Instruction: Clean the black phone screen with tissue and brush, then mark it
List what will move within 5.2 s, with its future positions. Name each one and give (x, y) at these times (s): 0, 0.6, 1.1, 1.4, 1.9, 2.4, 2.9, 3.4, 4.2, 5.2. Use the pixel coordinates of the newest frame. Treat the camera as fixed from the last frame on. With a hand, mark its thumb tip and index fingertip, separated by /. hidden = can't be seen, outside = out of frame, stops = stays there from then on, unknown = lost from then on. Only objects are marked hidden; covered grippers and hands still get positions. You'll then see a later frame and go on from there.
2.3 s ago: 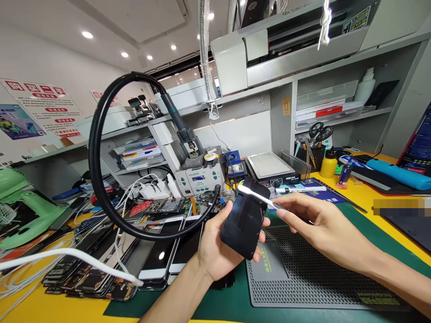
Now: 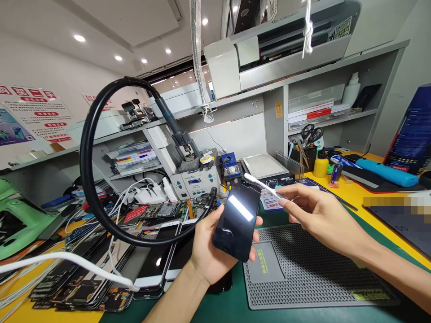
black phone screen with silver back: (236, 222) (229, 216) (228, 215) (227, 216) (228, 216) (229, 216) (230, 215) (232, 217) (233, 218) (240, 224)
white toothbrush: (271, 191) (270, 193) (275, 189) (266, 202) (267, 199) (269, 196) (277, 187) (281, 182) (285, 184) (271, 200)
left hand: (224, 204)/(254, 209) (218, 201)/(246, 203) (217, 201)/(245, 203) (216, 201)/(244, 203) (217, 202)/(244, 204) (217, 203)/(246, 206) (217, 203)/(249, 209) (214, 207)/(251, 215) (214, 211)/(253, 218) (224, 212)/(258, 215)
right hand: (279, 200)/(274, 196) (278, 200)/(273, 195) (279, 198)/(275, 194) (278, 206)/(270, 201) (278, 207)/(272, 202) (279, 205)/(273, 199) (283, 196)/(279, 191) (286, 192)/(281, 186) (293, 200)/(287, 191) (283, 208)/(275, 200)

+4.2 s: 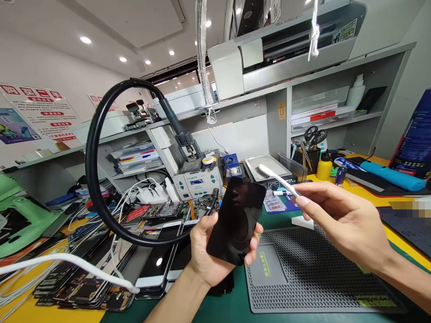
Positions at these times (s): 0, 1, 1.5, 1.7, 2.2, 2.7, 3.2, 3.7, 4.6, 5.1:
black phone screen with silver back: (236, 220) (243, 226) (256, 219) (258, 220) (268, 249) (261, 247) (242, 236) (245, 241) (246, 240) (241, 236)
white toothbrush: (289, 187) (274, 202) (291, 190) (288, 190) (288, 195) (283, 195) (277, 196) (276, 201) (267, 210) (263, 212)
left hand: (217, 212)/(256, 220) (227, 213)/(261, 217) (261, 245)/(243, 203) (262, 242)/(242, 201) (242, 217)/(268, 224) (243, 218)/(280, 227) (227, 210)/(261, 215) (229, 211)/(266, 221) (233, 207)/(268, 217) (228, 204)/(266, 216)
right hand: (296, 202)/(291, 193) (286, 211)/(278, 202) (289, 199)/(284, 212) (277, 211)/(286, 216) (279, 214)/(303, 222) (277, 207)/(288, 223) (279, 203)/(280, 213) (278, 205)/(280, 219) (275, 212)/(277, 216) (274, 215)/(274, 218)

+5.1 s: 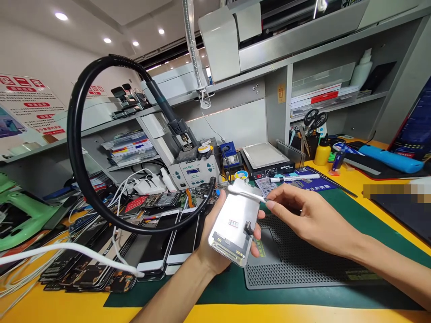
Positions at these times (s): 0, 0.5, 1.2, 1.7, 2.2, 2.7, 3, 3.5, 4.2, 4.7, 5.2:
black phone screen with silver back: (236, 222) (235, 219) (237, 217) (238, 218) (237, 217) (235, 217) (233, 218) (234, 218) (219, 205) (212, 202) (213, 203)
white toothbrush: (259, 198) (255, 204) (252, 221) (252, 223) (252, 216) (255, 204) (254, 197) (260, 194) (258, 205) (256, 215) (258, 209)
left hand: (223, 191)/(261, 202) (222, 190)/(260, 204) (222, 191)/(260, 206) (223, 192)/(259, 210) (222, 192)/(260, 212) (224, 191)/(260, 206) (227, 192)/(259, 200) (232, 195)/(257, 200) (212, 189)/(233, 185) (205, 188)/(226, 182) (205, 188)/(225, 181)
right hand: (269, 200)/(269, 203) (267, 208)/(264, 210) (264, 228)/(257, 226) (262, 230)/(256, 227) (263, 221)/(258, 221) (266, 210)/(262, 210) (269, 202)/(265, 205) (273, 197)/(270, 200) (268, 210)/(269, 214) (265, 220)/(268, 223) (267, 214)/(269, 217)

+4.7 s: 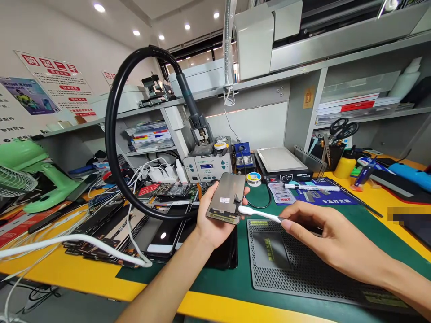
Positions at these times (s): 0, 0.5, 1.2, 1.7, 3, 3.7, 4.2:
black phone screen with silver back: (227, 198) (227, 198) (229, 200) (231, 201) (237, 208) (242, 212) (243, 213)
white toothbrush: (272, 217) (274, 211) (278, 206) (278, 201) (288, 189) stops
left hand: (221, 183)/(243, 180) (221, 183)/(241, 179) (224, 183)/(244, 180) (227, 184)/(247, 182) (231, 184)/(260, 189) (235, 185)/(268, 197) (237, 187)/(268, 198)
right hand: (282, 223)/(283, 227) (284, 218)/(285, 222) (286, 210)/(287, 216) (287, 206)/(288, 211) (296, 195)/(296, 201) stops

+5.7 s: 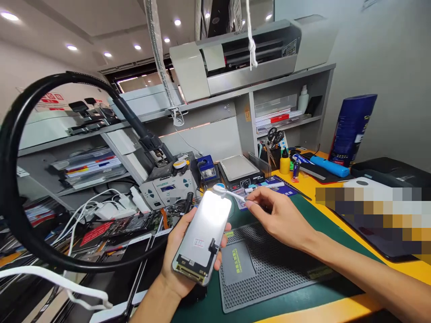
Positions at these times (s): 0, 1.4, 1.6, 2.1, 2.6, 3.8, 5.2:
black phone screen with silver back: (203, 236) (208, 243) (207, 241) (209, 240) (209, 240) (212, 237) (213, 239)
white toothbrush: (239, 197) (237, 202) (238, 199) (237, 202) (237, 202) (225, 230) (226, 231)
left hand: (199, 210)/(226, 215) (200, 210)/(232, 218) (201, 210)/(232, 219) (202, 210)/(233, 219) (202, 213)/(228, 219) (205, 213)/(230, 228) (206, 214)/(231, 227)
right hand: (248, 203)/(248, 207) (244, 205)/(244, 207) (244, 206)/(245, 207) (242, 209)/(243, 210) (241, 213)/(242, 211) (234, 244)/(230, 238) (234, 239)/(230, 234)

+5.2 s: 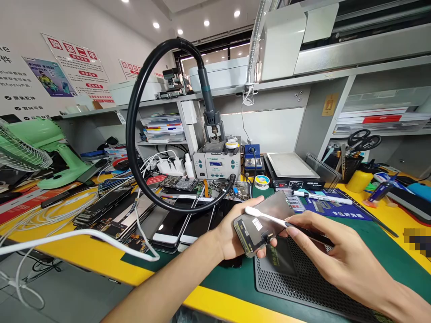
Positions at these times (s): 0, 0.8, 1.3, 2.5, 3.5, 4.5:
black phone screen with silver back: (263, 223) (261, 221) (259, 219) (258, 219) (236, 196) (237, 197)
white toothbrush: (280, 222) (287, 211) (289, 210) (300, 197) (283, 226) (289, 214)
left hand: (259, 198)/(288, 221) (256, 196)/(289, 217) (253, 193)/(288, 214) (255, 192)/(287, 213) (230, 179)/(253, 178) (231, 180)/(254, 180)
right hand: (290, 233)/(285, 226) (294, 225)/(290, 220) (297, 220)/(293, 218) (304, 208)/(302, 208) (296, 237)/(291, 235) (296, 225)/(294, 226)

